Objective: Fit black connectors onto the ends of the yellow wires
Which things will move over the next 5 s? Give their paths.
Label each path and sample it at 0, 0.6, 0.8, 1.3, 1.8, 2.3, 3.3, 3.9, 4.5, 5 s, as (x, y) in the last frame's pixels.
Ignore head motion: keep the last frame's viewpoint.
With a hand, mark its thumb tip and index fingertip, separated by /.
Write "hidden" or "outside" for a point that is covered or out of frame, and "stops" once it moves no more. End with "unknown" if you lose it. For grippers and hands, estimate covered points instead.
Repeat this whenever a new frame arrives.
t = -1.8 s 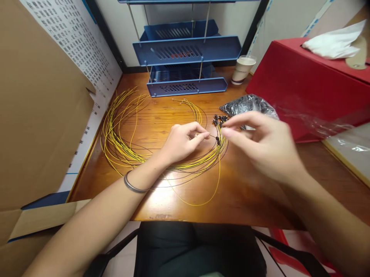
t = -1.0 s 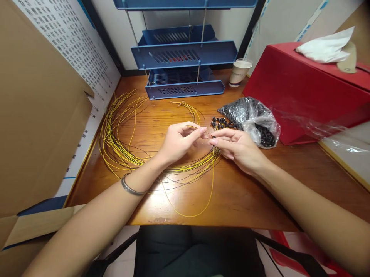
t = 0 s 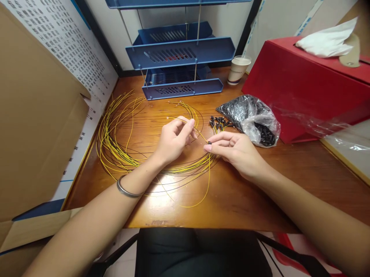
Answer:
small black connector: (209, 143) (210, 142) (209, 143) (211, 143) (215, 135) (215, 134) (205, 144) (206, 143) (205, 151) (204, 155)
single yellow wire: (209, 178) (209, 163) (208, 162) (201, 136) (210, 149) (208, 149) (201, 142) (201, 141) (202, 149) (193, 145)
left hand: (200, 122)/(196, 136) (191, 117)/(191, 136) (204, 128)/(197, 143) (200, 120)/(194, 137) (211, 149)/(206, 154) (206, 145)/(199, 155) (203, 131)/(192, 153) (207, 130)/(194, 147) (211, 144)/(195, 159) (184, 107)/(178, 126)
right hand: (203, 152)/(207, 144) (202, 152)/(207, 142) (201, 154)/(207, 144) (201, 153)/(209, 143) (207, 140)/(213, 135) (210, 137)/(213, 134) (201, 151)/(204, 147) (203, 146)/(204, 145) (200, 153)/(204, 158) (200, 157)/(204, 160)

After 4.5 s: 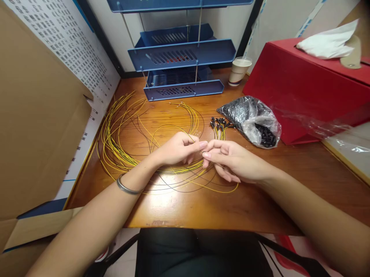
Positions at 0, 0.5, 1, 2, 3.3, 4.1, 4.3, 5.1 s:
small black connector: (206, 152) (204, 155) (202, 160) (207, 155) (205, 153) (204, 154) (205, 154) (212, 142)
single yellow wire: (203, 150) (194, 145) (196, 157) (192, 153) (192, 153) (192, 154) (190, 152) (201, 140)
left hand: (211, 145)/(195, 160) (184, 108)/(179, 127) (202, 128)/(202, 136) (208, 152)/(210, 152) (184, 118)/(184, 129) (186, 116)/(186, 117) (167, 104)/(166, 110) (171, 142)/(157, 146)
right hand: (200, 154)/(204, 158) (201, 158)/(204, 161) (197, 164)/(202, 164) (200, 165)/(204, 164) (198, 155)/(204, 156) (199, 159)/(205, 159) (199, 159)/(205, 158) (208, 145)/(211, 145)

